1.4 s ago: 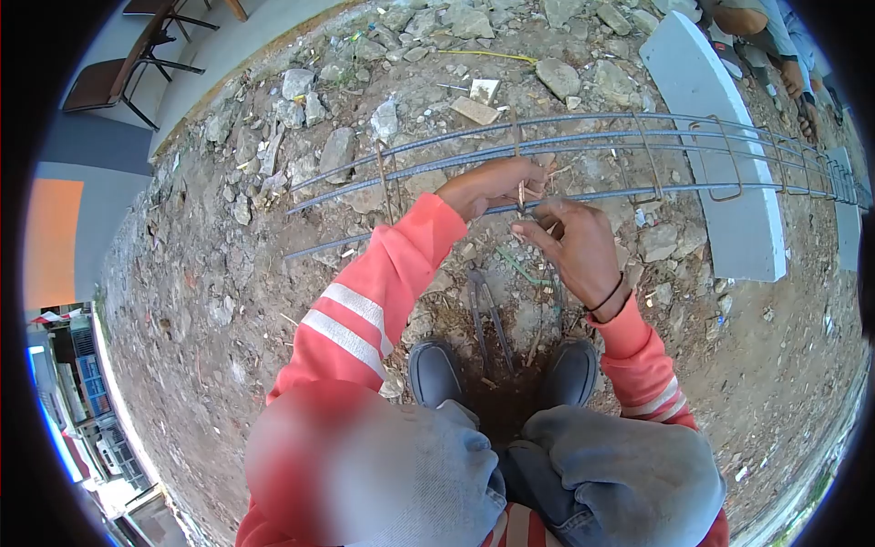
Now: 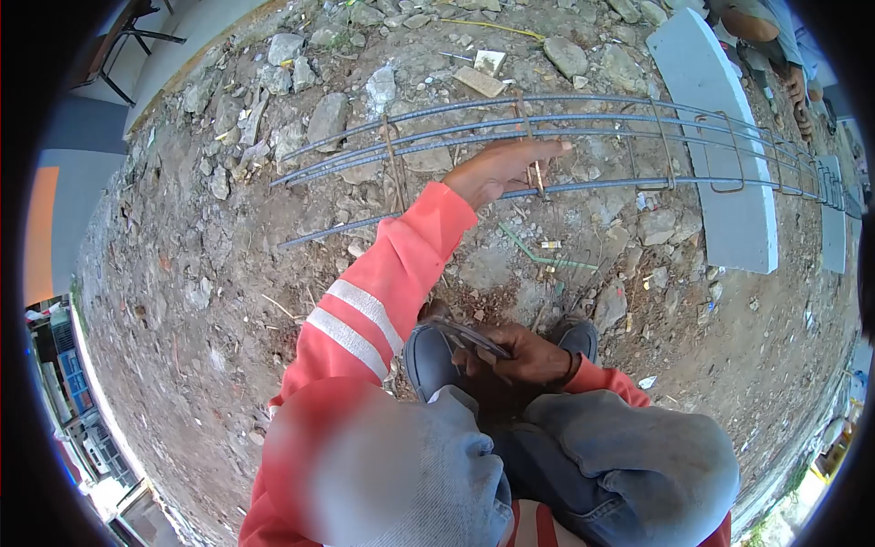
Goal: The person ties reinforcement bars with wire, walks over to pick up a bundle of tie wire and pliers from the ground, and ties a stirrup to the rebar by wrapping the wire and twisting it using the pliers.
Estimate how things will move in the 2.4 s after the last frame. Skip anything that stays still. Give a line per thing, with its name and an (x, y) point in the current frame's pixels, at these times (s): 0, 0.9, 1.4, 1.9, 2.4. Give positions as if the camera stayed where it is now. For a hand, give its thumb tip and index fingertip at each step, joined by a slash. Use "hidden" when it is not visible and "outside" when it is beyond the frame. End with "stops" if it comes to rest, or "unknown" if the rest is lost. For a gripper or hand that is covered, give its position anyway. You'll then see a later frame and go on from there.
long-handled steel pliers: (472, 338) (604, 206) (605, 208) (602, 226) (584, 228)
right hand: (488, 365)/(468, 349) (663, 240)/(656, 230) (662, 240)/(654, 231) (632, 275)/(609, 265) (601, 279)/(585, 270)

